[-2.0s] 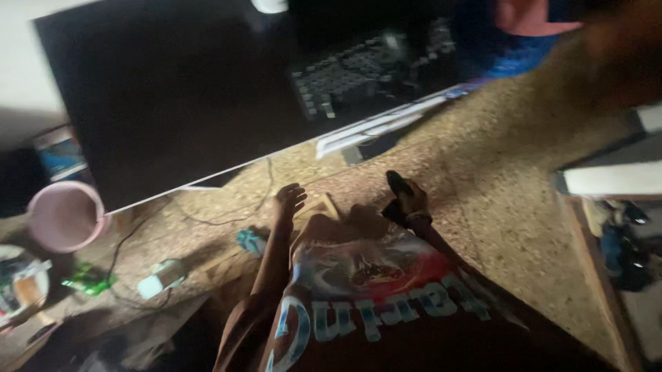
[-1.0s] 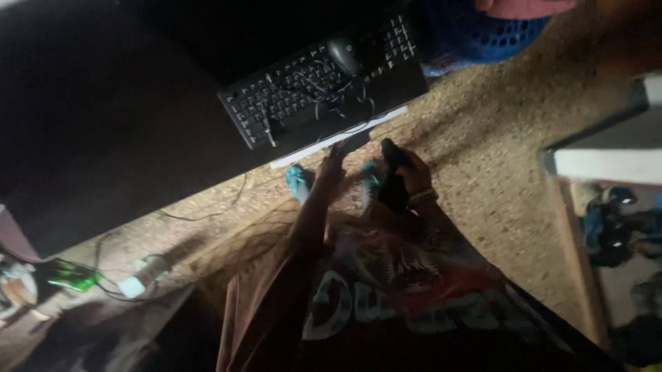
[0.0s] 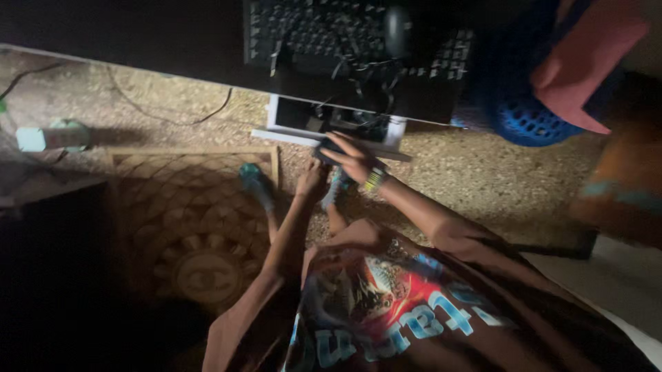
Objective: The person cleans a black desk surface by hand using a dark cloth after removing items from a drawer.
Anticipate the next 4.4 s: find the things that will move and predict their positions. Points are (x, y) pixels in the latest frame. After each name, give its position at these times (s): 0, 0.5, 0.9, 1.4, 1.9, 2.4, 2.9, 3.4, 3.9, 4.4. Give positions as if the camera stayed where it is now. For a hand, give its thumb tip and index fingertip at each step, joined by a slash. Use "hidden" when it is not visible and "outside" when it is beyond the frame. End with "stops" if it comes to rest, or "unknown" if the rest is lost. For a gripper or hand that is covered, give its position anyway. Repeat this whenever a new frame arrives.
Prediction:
dark cloth: (329, 152) (351, 145) (309, 141) (374, 158) (307, 155) (391, 158) (294, 155) (297, 140) (293, 141) (372, 154)
white desk drawer: (333, 126) (315, 97) (293, 108) (247, 97) (261, 88) (202, 72) (156, 108) outside (26, 90) (105, 123)
left hand: (330, 180)/(326, 165) (326, 181)/(332, 171) (334, 178)/(334, 168) (329, 172)/(322, 157) (285, 134)/(269, 131) (273, 142)/(267, 133) (269, 141)/(273, 138) (272, 139)/(277, 140) (267, 137)/(270, 137) (271, 142)/(273, 138)
right hand: (344, 154)/(323, 152) (347, 154)/(340, 133) (307, 149)/(306, 136) (368, 151)/(360, 148) (300, 136)/(293, 132) (393, 157)/(386, 150) (294, 157)/(286, 140) (297, 118)/(285, 103) (290, 121)/(289, 108) (371, 144)/(366, 131)

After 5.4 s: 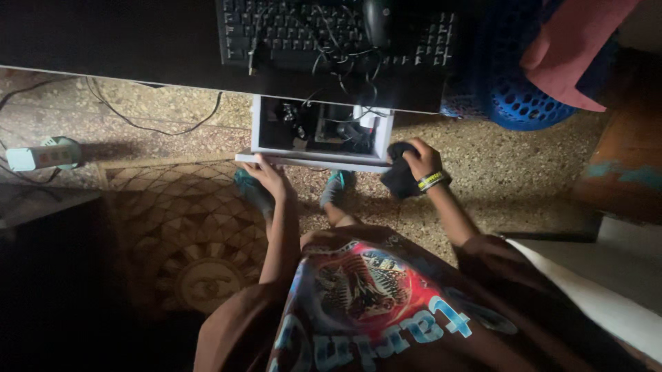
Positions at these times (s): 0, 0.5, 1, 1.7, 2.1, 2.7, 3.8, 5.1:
dark cloth: (399, 172) (383, 138) (384, 159) (363, 168) (227, 141) (349, 144) (376, 167) (245, 161)
white desk drawer: (322, 131) (316, 136) (313, 134) (315, 129) (322, 123) (330, 122) (344, 124) (350, 131)
left hand: (259, 160)/(246, 161) (329, 160)/(298, 171) (330, 159)/(296, 162) (268, 171)/(288, 166) (276, 164)/(297, 160) (289, 163)/(307, 159) (329, 173)/(332, 172) (333, 175)/(339, 174)
right hand: (402, 154)/(403, 143) (382, 125)/(398, 113) (386, 166)/(390, 146) (362, 171)/(358, 159) (220, 147)/(217, 125) (368, 126)/(354, 127) (376, 186)/(362, 170) (266, 180)/(246, 173)

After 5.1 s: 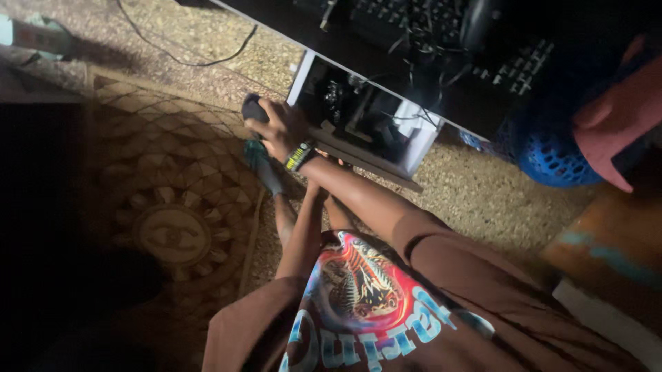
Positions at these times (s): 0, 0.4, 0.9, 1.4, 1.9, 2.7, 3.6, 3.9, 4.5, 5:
dark cloth: (254, 112) (400, 179) (263, 109) (426, 180) (425, 178) (314, 119) (396, 152) (332, 127) (402, 161) (302, 108)
left hand: (332, 155)/(338, 156) (324, 153)/(331, 158) (334, 157)/(338, 154) (325, 147)/(330, 148) (331, 146)/(337, 149) (338, 149)/(345, 149) (340, 151)/(345, 152) (341, 153)/(344, 148) (339, 150)/(343, 152) (340, 147)/(341, 141)
right hand: (269, 139)/(253, 124) (398, 191)/(395, 183) (268, 128)/(253, 120) (426, 196)/(424, 180) (452, 166)/(431, 159) (317, 130)/(305, 107) (390, 166)/(391, 148) (336, 138)/(334, 119) (410, 171)/(396, 152) (303, 118)/(302, 93)

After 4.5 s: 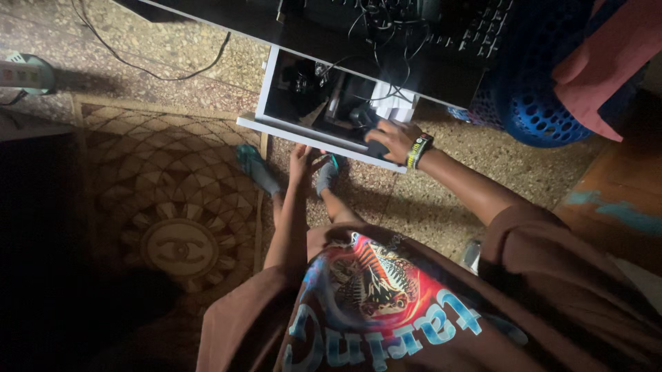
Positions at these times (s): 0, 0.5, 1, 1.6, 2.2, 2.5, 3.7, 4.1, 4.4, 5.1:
dark cloth: (376, 147) (262, 103) (391, 145) (253, 79) (263, 108) (370, 147) (408, 141) (377, 164) (338, 159) (312, 150)
white desk drawer: (335, 105) (337, 100) (334, 100) (334, 92) (335, 96) (332, 101) (335, 93) (331, 97) (327, 97) (332, 81)
left hand: (311, 142)/(317, 144) (314, 139)/(314, 133) (316, 136)/(319, 137) (315, 137)/(319, 134) (317, 135)/(323, 139) (312, 139)/(317, 141) (305, 137)/(312, 138) (306, 135)/(310, 134) (303, 135)/(308, 134) (298, 138)/(307, 134)
right hand: (385, 157)/(369, 139) (265, 113)/(259, 88) (387, 155)/(384, 132) (261, 86)/(244, 59) (271, 119)/(253, 104) (378, 158)/(361, 144) (407, 154)/(407, 139) (388, 156)/(378, 146) (352, 146)/(337, 147) (303, 157)/(327, 142)

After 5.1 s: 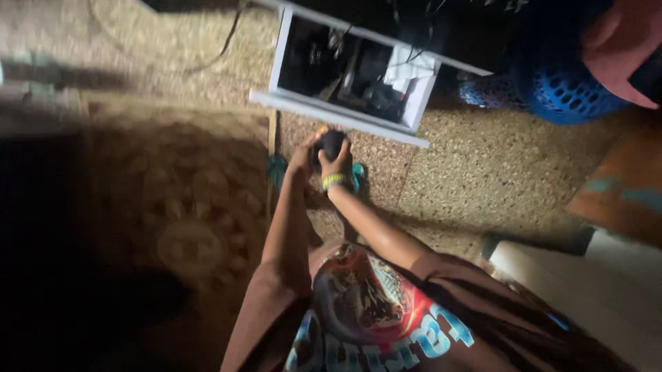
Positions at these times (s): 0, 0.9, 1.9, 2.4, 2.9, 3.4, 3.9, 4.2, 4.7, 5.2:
dark cloth: (329, 147) (307, 131) (335, 136) (359, 137) (280, 127) (380, 153) (325, 137) (383, 147) (377, 138) (394, 141)
white desk drawer: (352, 74) (335, 67) (347, 76) (347, 76) (347, 76) (347, 76) (350, 80) (347, 79) (350, 74) (346, 73)
left hand: (315, 135)/(324, 130) (313, 127)/(319, 117) (311, 148)/(313, 136) (285, 144)/(289, 134) (279, 149)/(281, 142) (276, 148)/(268, 139) (320, 117)/(320, 101) (336, 116)/(328, 98) (348, 111)/(344, 107) (350, 117)/(343, 109)
right hand: (320, 154)/(345, 139) (311, 148)/(309, 120) (329, 134)/(349, 129) (362, 147)/(362, 124) (281, 137)/(285, 117) (375, 150)/(379, 133) (319, 131)/(315, 124) (386, 145)/(377, 140) (393, 116)/(387, 106) (407, 137)/(398, 130)

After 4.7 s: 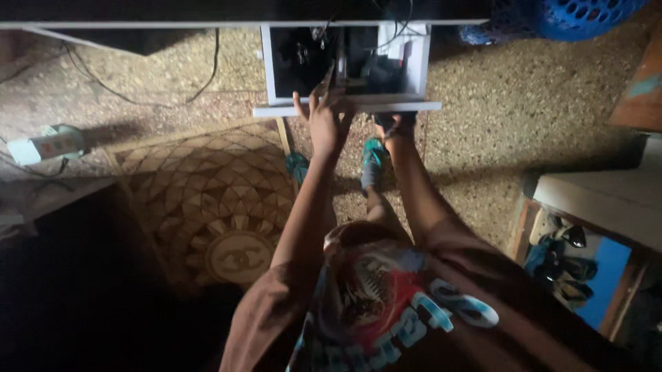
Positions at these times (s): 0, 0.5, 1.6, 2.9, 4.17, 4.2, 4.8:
dark cloth: (394, 120) (414, 118) (347, 127) (377, 128) (344, 164) (344, 164) (349, 144)
white desk drawer: (346, 66) (342, 67) (341, 71) (351, 77) (408, 89) (408, 89) (402, 71)
left hand: (354, 106)/(348, 104) (357, 112)/(348, 106) (355, 112)/(347, 107) (330, 117)/(344, 109) (329, 166)/(324, 153) (326, 167)/(322, 151) (367, 143)/(331, 148)
right hand: (407, 92)/(398, 83) (427, 109)/(415, 105) (351, 131)/(349, 127) (360, 129)/(365, 118) (363, 157)/(360, 145) (365, 155)/(362, 143) (342, 120)/(336, 106)

